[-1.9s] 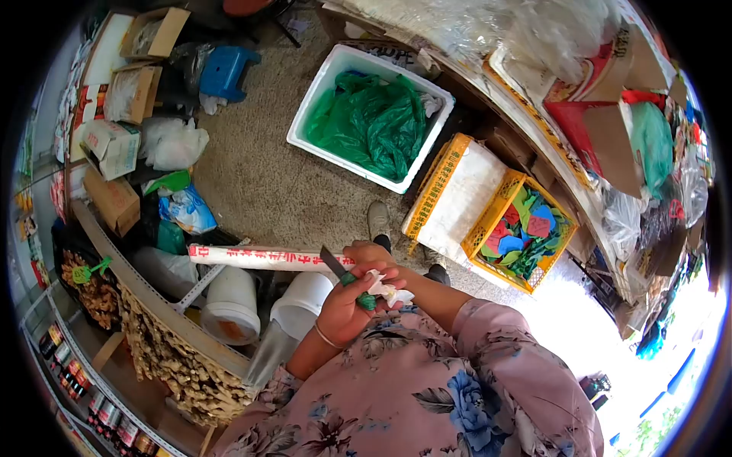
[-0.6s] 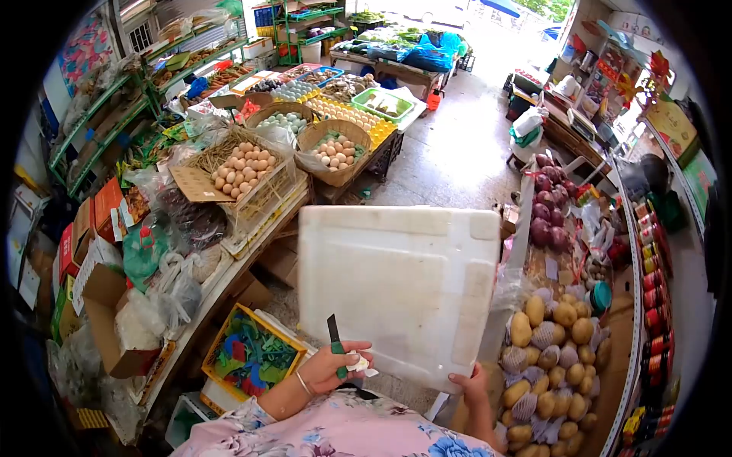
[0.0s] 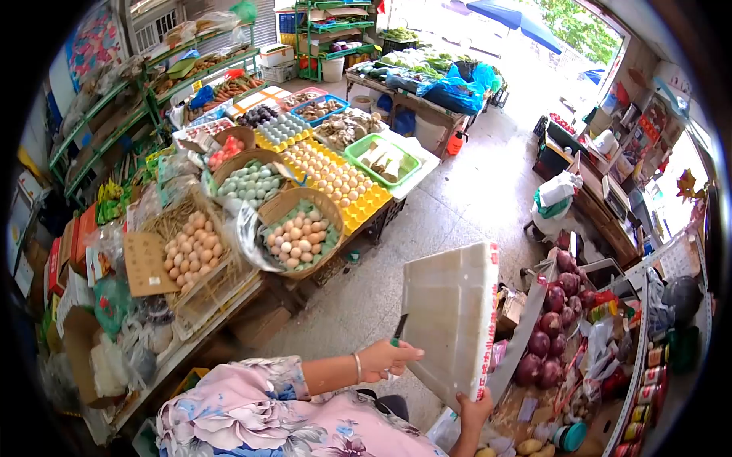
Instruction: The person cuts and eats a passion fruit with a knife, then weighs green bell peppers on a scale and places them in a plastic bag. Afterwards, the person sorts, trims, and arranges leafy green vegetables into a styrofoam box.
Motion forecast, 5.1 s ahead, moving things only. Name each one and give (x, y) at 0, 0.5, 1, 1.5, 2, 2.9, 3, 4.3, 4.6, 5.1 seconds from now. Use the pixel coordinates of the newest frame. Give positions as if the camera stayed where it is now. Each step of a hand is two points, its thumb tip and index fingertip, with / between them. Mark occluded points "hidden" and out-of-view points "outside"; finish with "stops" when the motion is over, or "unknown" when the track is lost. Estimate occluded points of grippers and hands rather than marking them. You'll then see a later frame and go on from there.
white styrofoam lid: (451, 320) (490, 233) (486, 174) (486, 146) (423, 110) (350, 77) (341, 73) (294, 62) (278, 61) (258, 63)
green-handled knife: (397, 335) (491, 204) (486, 145) (490, 106) (444, 93) (357, 50) (348, 47) (288, 39) (277, 39) (254, 39)
crumpled white tissue: (389, 372) (452, 248) (480, 174) (492, 134) (443, 115) (361, 71) (352, 66) (294, 51) (283, 51) (261, 49)
left hand: (419, 352)/(413, 358) (508, 215)/(504, 218) (497, 151)/(496, 154) (496, 106)/(499, 111) (449, 91)/(446, 92) (360, 48)/(360, 51) (351, 45)/(351, 48) (293, 38)/(291, 40) (280, 37)/(280, 40) (257, 38)/(257, 38)
right hand: (460, 397)/(472, 390) (528, 257)/(534, 254) (522, 178)/(526, 177) (513, 142)/(516, 141) (464, 91)/(466, 90) (377, 55)/(377, 54) (366, 51)/(367, 50) (307, 39)/(308, 40) (291, 39)/(292, 39) (268, 40)/(269, 40)

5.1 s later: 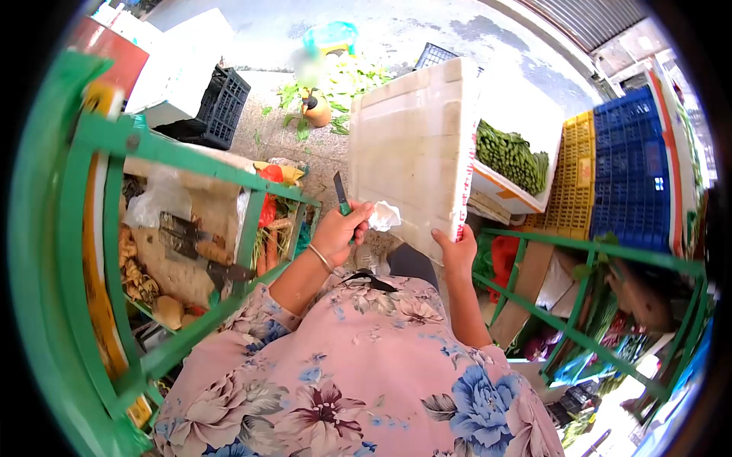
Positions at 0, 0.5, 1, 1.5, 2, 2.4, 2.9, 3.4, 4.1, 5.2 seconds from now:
white styrofoam lid: (412, 158) (435, 72) (468, 37) (471, 39) (459, 38) (473, 84) stops
green-handled knife: (343, 203) (308, 95) (269, 53) outside outside outside (438, 6) (456, 41) (468, 86) (486, 184)
crumpled white tissue: (383, 216) (324, 147) hidden hidden hidden hidden hidden (278, 149) stops
styrofoam box of leafy greens: (512, 149) (512, 149) (512, 149) (512, 149) (512, 149) (512, 149) (512, 149) (512, 149) (512, 149) (497, 141)
left hand: (370, 206)/(362, 217) (323, 82)/(321, 84) (278, 41)/(271, 45) outside outside outside (439, 11)/(442, 17) (450, 41)/(451, 46) (467, 70)/(472, 86) (538, 101)/(538, 104)
right hand: (436, 232)/(446, 227) (460, 76)/(467, 76) (466, 23)/(475, 25) (464, 14)/(472, 17) (438, 31)/(447, 30) (447, 69)/(449, 75) (399, 88)/(396, 87) (435, 57)/(431, 61) (471, 87)/(469, 90) (481, 173)/(477, 179)

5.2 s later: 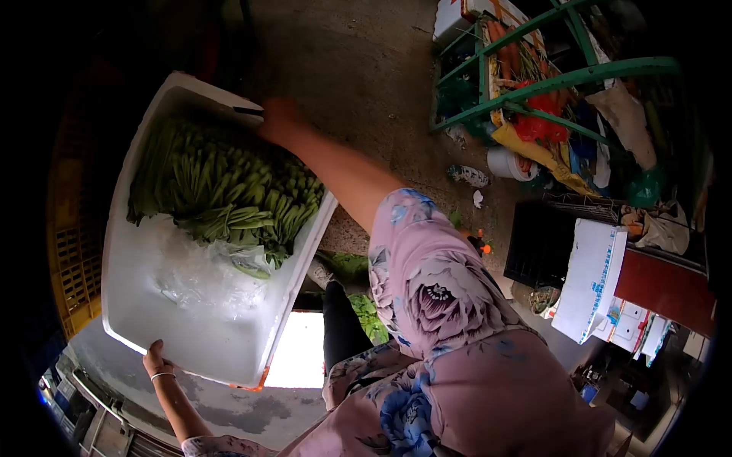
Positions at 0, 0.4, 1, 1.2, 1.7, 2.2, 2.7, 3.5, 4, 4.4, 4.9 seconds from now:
green-handled knife: (252, 112) (445, 207) (468, 248) (463, 244) (447, 251) hidden hidden (456, 238) (477, 240) (500, 222) (488, 260)
styrofoam box of leafy greens: (217, 228) (338, 244) (410, 199) (408, 195) (395, 204) (366, 208) (370, 207) (399, 205) (422, 200) (448, 187) (449, 181)
orange pump spray bottle: (478, 244) (478, 244) (478, 244) (478, 244) (478, 244) (469, 244) (474, 239) (499, 249) stops
left hand: (158, 341)/(157, 336) (181, 320)/(157, 288) (343, 131)/(337, 119) (344, 138)/(337, 128) (329, 149)/(318, 137) (324, 147)/(314, 134) (330, 148)/(317, 130) (334, 149)/(323, 135) (363, 144)/(355, 134) (388, 138)/(384, 121) (379, 262)/(368, 238)
right hand: (262, 132)/(269, 121) (437, 219)/(445, 211) (461, 246)/(462, 248) (458, 241)/(459, 245) (445, 251)/(446, 256) (476, 266)/(474, 262) (485, 256)/(484, 253) (451, 234)/(448, 239) (468, 237)/(469, 240) (494, 220)/(496, 223) (488, 254)/(483, 258)

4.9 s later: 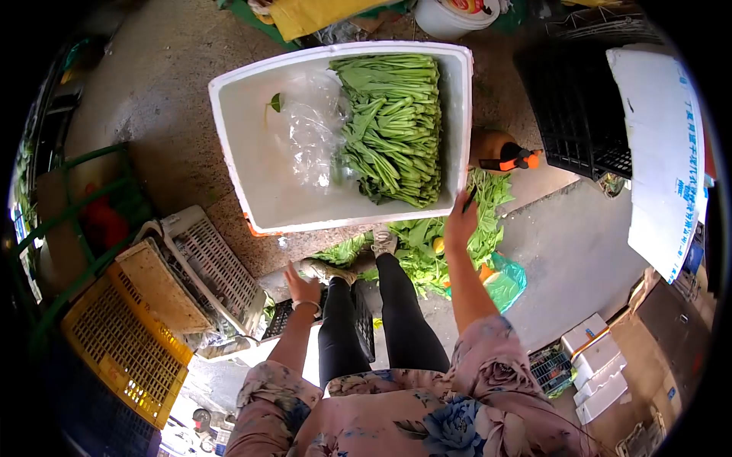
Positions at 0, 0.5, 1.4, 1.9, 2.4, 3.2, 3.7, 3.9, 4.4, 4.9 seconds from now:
green-handled knife: (469, 200) (473, 209) (483, 229) (401, 254) (194, 232) (135, 152) hidden hidden hidden hidden
left hand: (314, 278)/(289, 261) (278, 321)/(273, 309) (291, 387)/(275, 375) (255, 387)/(253, 385) (169, 345)/(177, 346) (117, 298)/(122, 298) unknown
right hand: (462, 195)/(461, 198) (446, 297)/(451, 302) (474, 250)/(476, 249) (391, 278)/(386, 274) (190, 268)/(197, 258) (117, 191)/(132, 186) unknown

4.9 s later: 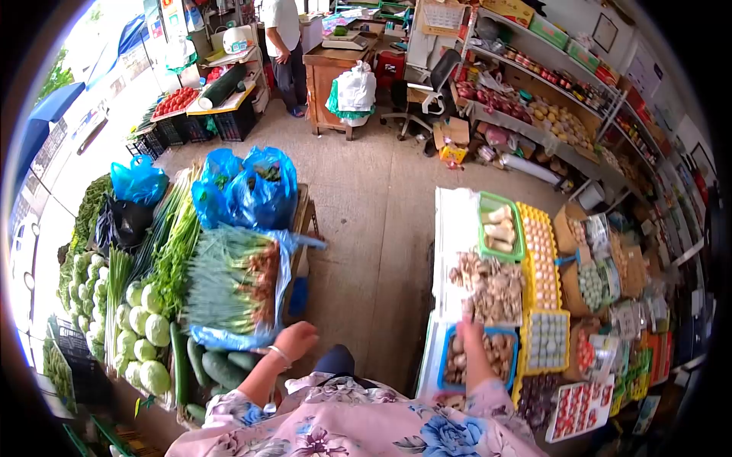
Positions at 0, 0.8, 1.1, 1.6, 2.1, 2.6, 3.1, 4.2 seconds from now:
green-handled knife: hidden hidden hidden (370, 65) (345, 60) stops
left hand: (315, 338)/(313, 331) (406, 106)/(406, 108) (371, 86)/(370, 87) (357, 55)/(357, 57) (353, 48)/(352, 50) (359, 42)/(358, 44) (360, 44)/(358, 46) (369, 63)/(368, 65)
right hand: (464, 315)/(461, 318) (473, 213)/(471, 214) (435, 95)/(435, 99) (368, 62)/(367, 64) (355, 50)/(353, 52) (363, 43)/(364, 47) (367, 42)/(367, 46) (372, 74)/(372, 76)

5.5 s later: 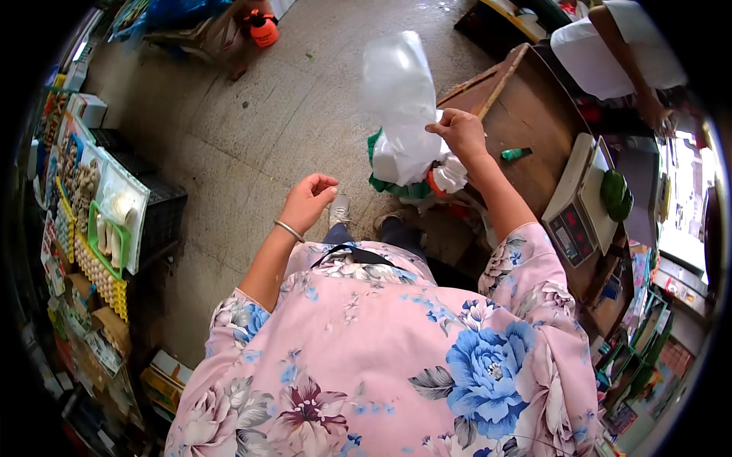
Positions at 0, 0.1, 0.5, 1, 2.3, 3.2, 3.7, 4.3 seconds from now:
clear plastic bag: (400, 86) (429, 84) (468, 100) (548, 108) (604, 199) (566, 171) (581, 135) (587, 127)
green bell pepper: (613, 190) (613, 190) (613, 190) (613, 190) (613, 190) (614, 184) (584, 134) (587, 130)
left hand: (334, 188)/(335, 183) (351, 189)/(351, 185) (386, 190)/(388, 187) (506, 177)/(495, 131) (617, 190)/(609, 186) (566, 139)/(566, 132) (577, 98)/(573, 99) (579, 95)/(577, 95)
right hand: (432, 129)/(443, 131) (446, 131)/(452, 135) (483, 126)/(481, 121) (596, 157)/(586, 165) (609, 200)/(608, 198) (608, 187)/(627, 191) (605, 149)/(590, 132) (617, 196)/(635, 204)

